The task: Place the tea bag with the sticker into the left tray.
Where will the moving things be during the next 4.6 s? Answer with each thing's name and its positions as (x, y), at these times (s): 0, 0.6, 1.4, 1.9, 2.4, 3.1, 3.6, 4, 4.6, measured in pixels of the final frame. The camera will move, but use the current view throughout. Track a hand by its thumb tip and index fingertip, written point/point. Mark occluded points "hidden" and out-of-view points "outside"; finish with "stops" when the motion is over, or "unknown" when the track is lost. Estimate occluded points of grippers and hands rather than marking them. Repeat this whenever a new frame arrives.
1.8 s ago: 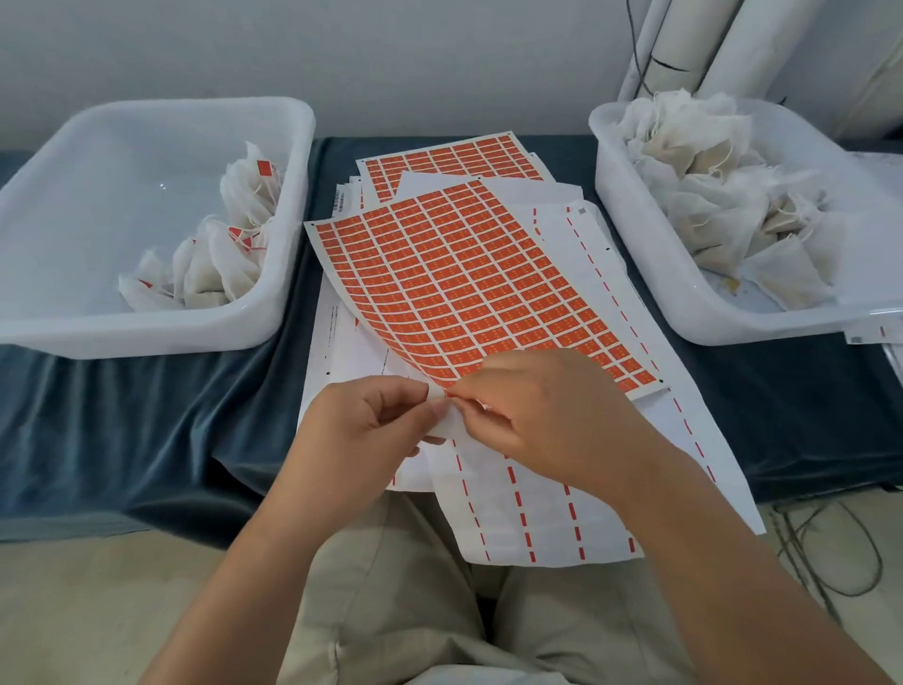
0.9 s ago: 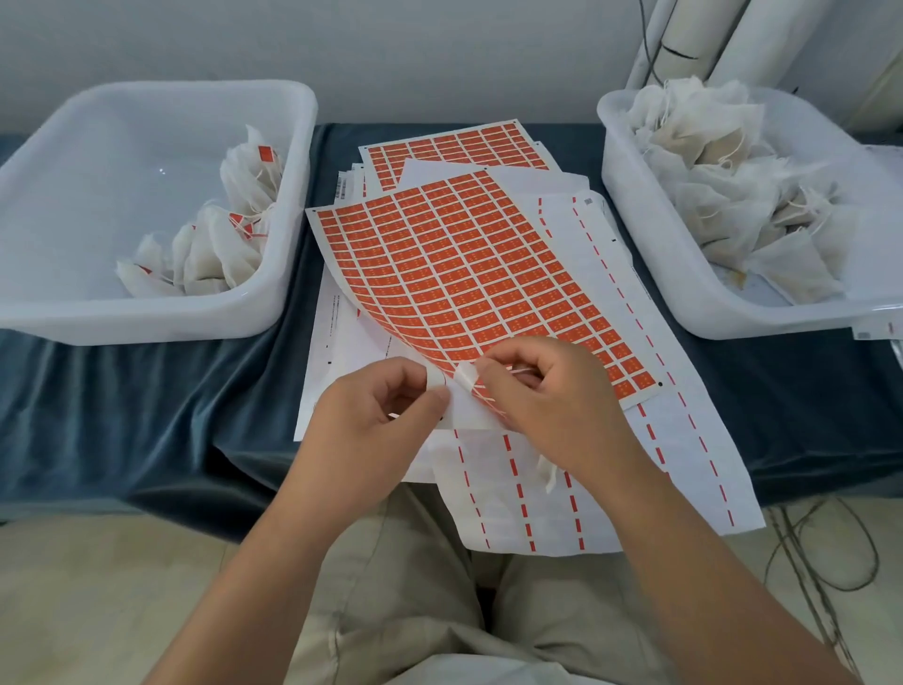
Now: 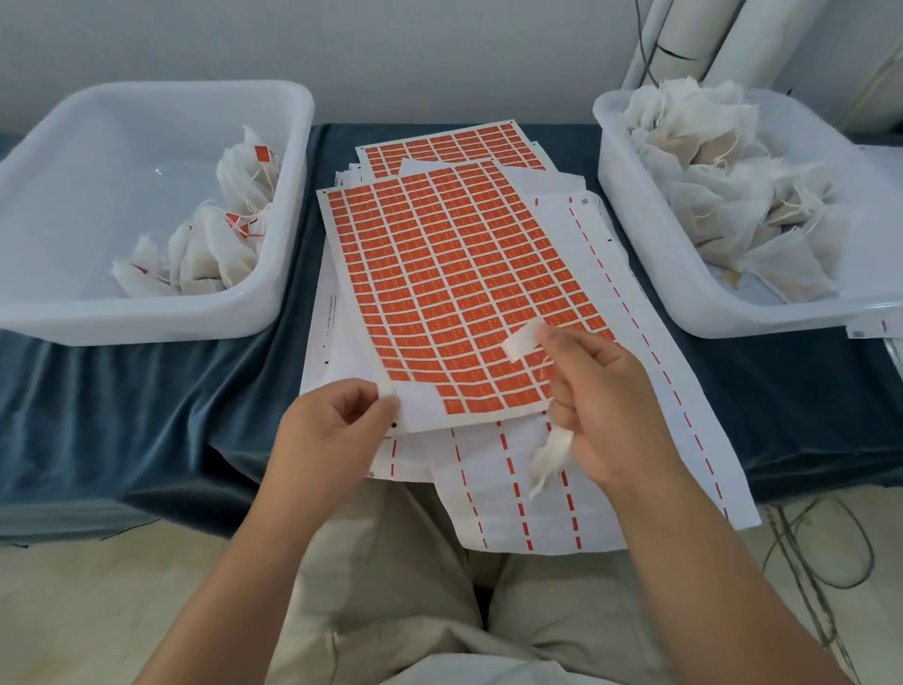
white tea bag: (549, 460) (514, 472) (473, 456) (457, 455) (453, 456) (435, 459) (435, 465) (435, 466) (450, 450)
small red sticker: (523, 340) (487, 340) (487, 343) (495, 377) (489, 377) (479, 369) (501, 393) (500, 389) (479, 361)
left hand: (386, 396)/(386, 424) (464, 345)/(480, 353) (480, 340)/(488, 355) (471, 343)/(491, 367) (482, 317)/(492, 364) (445, 337)/(460, 327) (498, 372)/(497, 365) (487, 364)/(492, 390) (468, 355)/(484, 362)
right hand: (543, 326)/(529, 339) (522, 330)/(493, 332) (506, 321)/(517, 255) (501, 335)/(484, 286) (502, 346)/(493, 310) (501, 344)/(501, 298) (503, 345)/(505, 296) (502, 349)/(501, 303) (482, 361)/(481, 364)

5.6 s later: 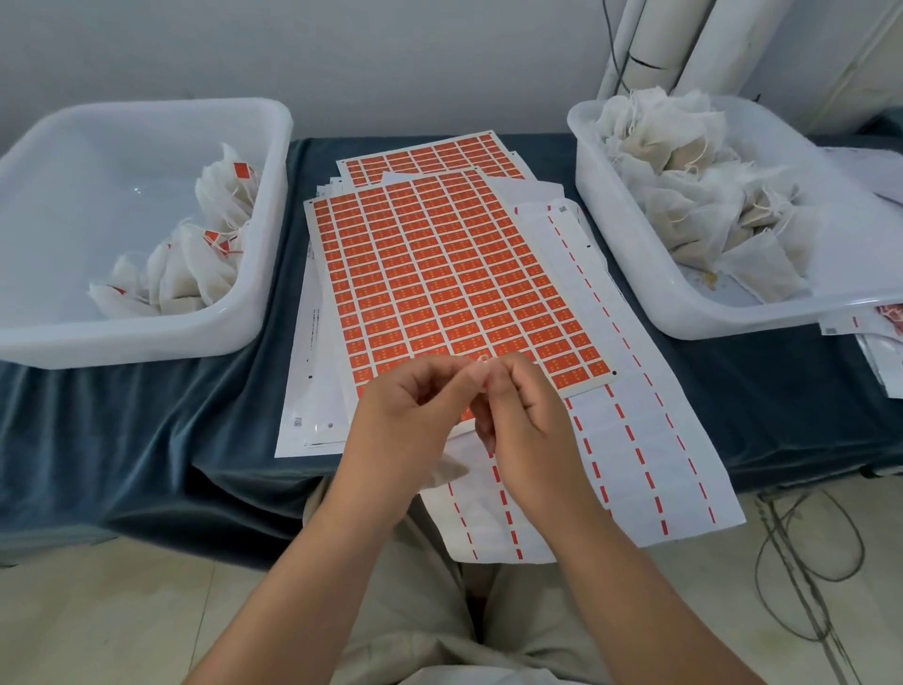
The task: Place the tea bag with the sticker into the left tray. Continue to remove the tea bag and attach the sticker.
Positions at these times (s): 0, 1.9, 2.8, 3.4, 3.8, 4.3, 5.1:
white tea bag: (446, 469) hidden (157, 280) stops
small red sticker: (483, 364) hidden (188, 266) stops
flat white tea bag: hidden (746, 276) (561, 301) (482, 384) (487, 371) (469, 372) (475, 396)
left hand: (473, 355)/(493, 370) (218, 201)/(210, 218) (567, 293)/(548, 260) (467, 316)/(484, 324) (444, 311)/(471, 307) (419, 305)/(444, 305) (506, 357)/(494, 346)
right hand: (487, 361)/(466, 386) (752, 244)/(784, 219) (581, 266)/(579, 271) (532, 330)/(520, 339) (531, 339)/(526, 331) (571, 305)/(549, 319) (501, 346)/(495, 352)

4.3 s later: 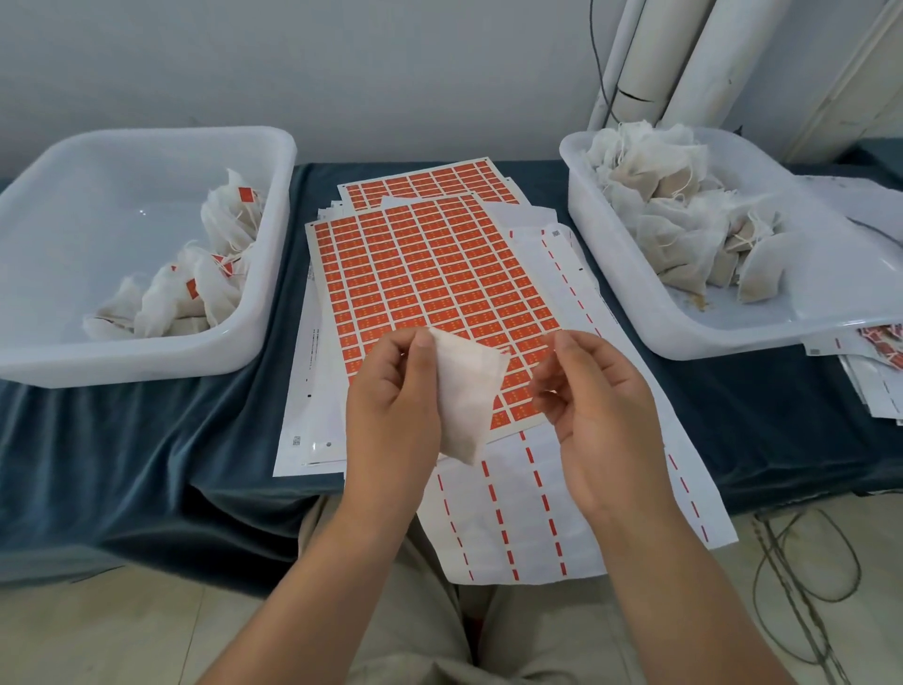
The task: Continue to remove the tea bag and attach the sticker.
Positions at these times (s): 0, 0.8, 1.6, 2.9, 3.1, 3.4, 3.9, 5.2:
flat white tea bag: (466, 391) (471, 415) (461, 410) (675, 282) stops
white tea bag: hidden hidden hidden hidden hidden hidden (675, 207) (470, 465)
left hand: (418, 327)/(441, 328) (501, 379)/(490, 368) (470, 369)/(477, 386) (445, 360)/(458, 379) (445, 357)/(459, 377) (442, 367)/(453, 387) (488, 367)/(488, 370) (483, 380)/(502, 428)
right hand: (563, 329)/(543, 342) (496, 368)/(491, 374) (477, 384)/(481, 387) (680, 236)/(674, 245) (673, 230)/(674, 218) (680, 209)/(689, 211) (710, 166)/(697, 184) (543, 365)/(542, 401)

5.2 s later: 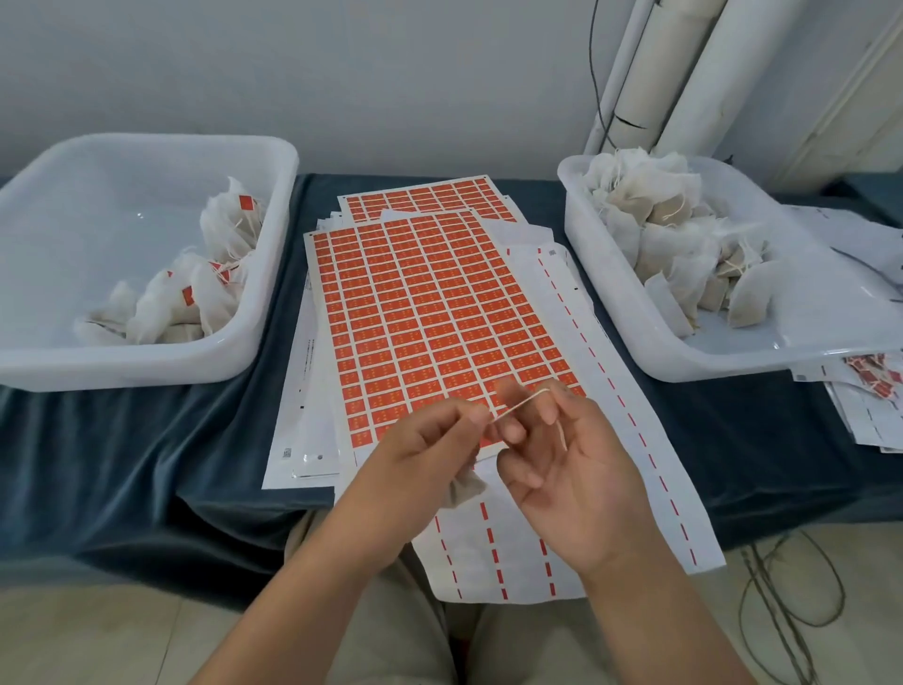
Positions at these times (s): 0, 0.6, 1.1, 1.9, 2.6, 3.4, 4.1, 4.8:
red sticker sheet: (430, 328) (430, 328) (430, 328) (435, 332) (442, 342) (447, 335) stops
white tea bag: (464, 484) (521, 501) (485, 529) (494, 498) (502, 468) (512, 486) (452, 486) (436, 493)
small red sticker: hidden hidden hidden (397, 423) (471, 373) (424, 401) (452, 404) (471, 430)
left hand: (479, 398)/(497, 447) (337, 406)/(360, 393) (322, 417)/(320, 417) (384, 429)/(394, 441) (343, 424)/(347, 420) (420, 406)/(430, 414) (464, 413)/(456, 411) (462, 410)/(473, 415)
right hand: (539, 385)/(538, 421) (548, 384)/(559, 418) (453, 403)/(440, 420) (403, 440)/(399, 422) (493, 360)/(482, 373) (501, 387)/(477, 355) (474, 394)/(474, 336) (467, 403)/(468, 352)

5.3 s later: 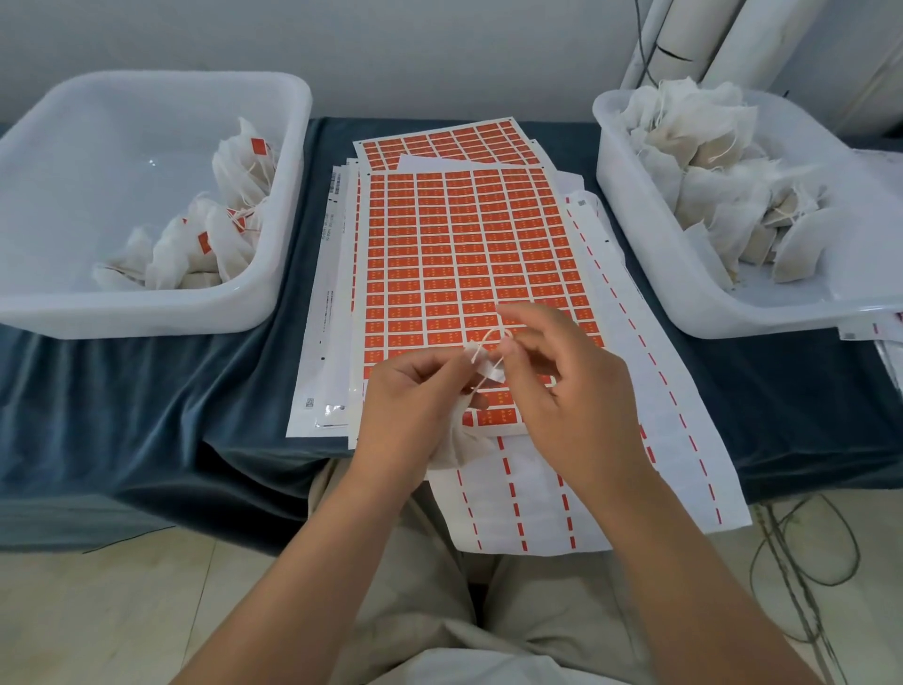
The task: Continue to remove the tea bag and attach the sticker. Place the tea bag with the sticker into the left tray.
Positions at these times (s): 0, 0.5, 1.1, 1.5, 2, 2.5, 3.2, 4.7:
white tea bag: (456, 443) (458, 450) (452, 456) (452, 467) (447, 462) (445, 447) (468, 441) (179, 252)
small red sticker: (490, 369) (490, 372) (492, 375) (485, 374) (501, 393) (476, 357) (497, 365) hidden
left hand: (475, 348)/(492, 355) (473, 346)/(487, 347) (475, 341)/(493, 362) (481, 342)/(494, 375) (496, 361)/(500, 377) (469, 338)/(485, 356) (486, 346)/(501, 361) (391, 216)/(387, 216)
right hand: (503, 347)/(503, 305) (493, 347)/(505, 305) (498, 348)/(514, 310) (499, 349)/(512, 310) (503, 337)/(500, 322) (484, 352)/(476, 375) (502, 357)/(489, 388) (687, 259)/(681, 248)

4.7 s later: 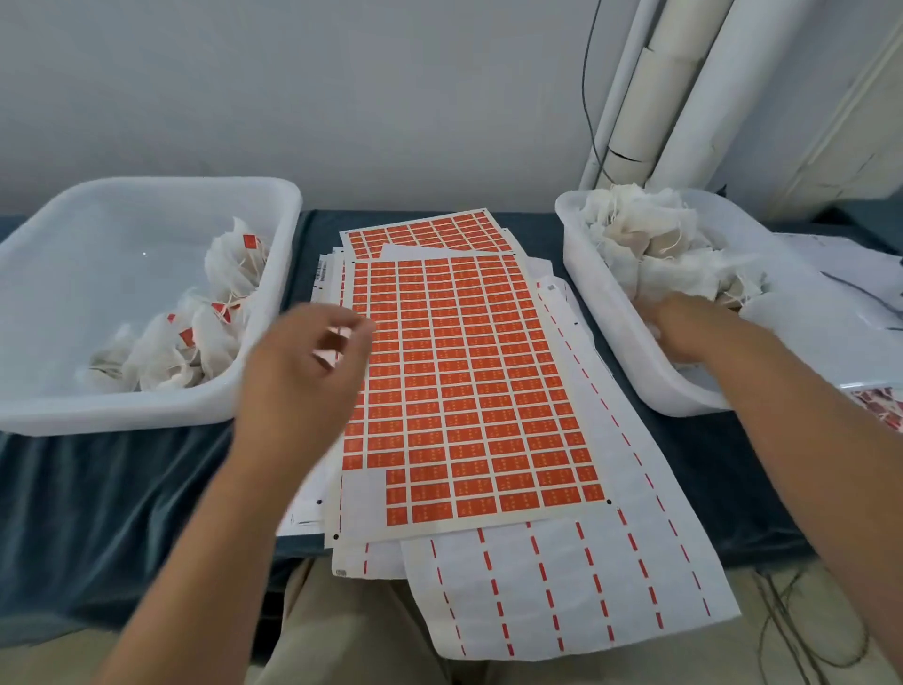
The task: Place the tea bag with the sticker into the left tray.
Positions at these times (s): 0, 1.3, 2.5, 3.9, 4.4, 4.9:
flat white tea bag: hidden hidden (689, 348) (665, 349) stops
white tea bag: hidden (638, 286) (460, 420) (455, 490) (457, 493) (450, 522)
left hand: (369, 321)/(366, 320) (485, 415)/(484, 413) (456, 392)/(457, 395) (468, 422)/(497, 446) (467, 429)/(497, 454) (472, 434)/(484, 491)
right hand: (651, 340)/(645, 328) (664, 258)/(663, 261) (705, 294)/(703, 298) (482, 420)/(471, 422) (506, 411)/(513, 451) (525, 415)/(552, 436)

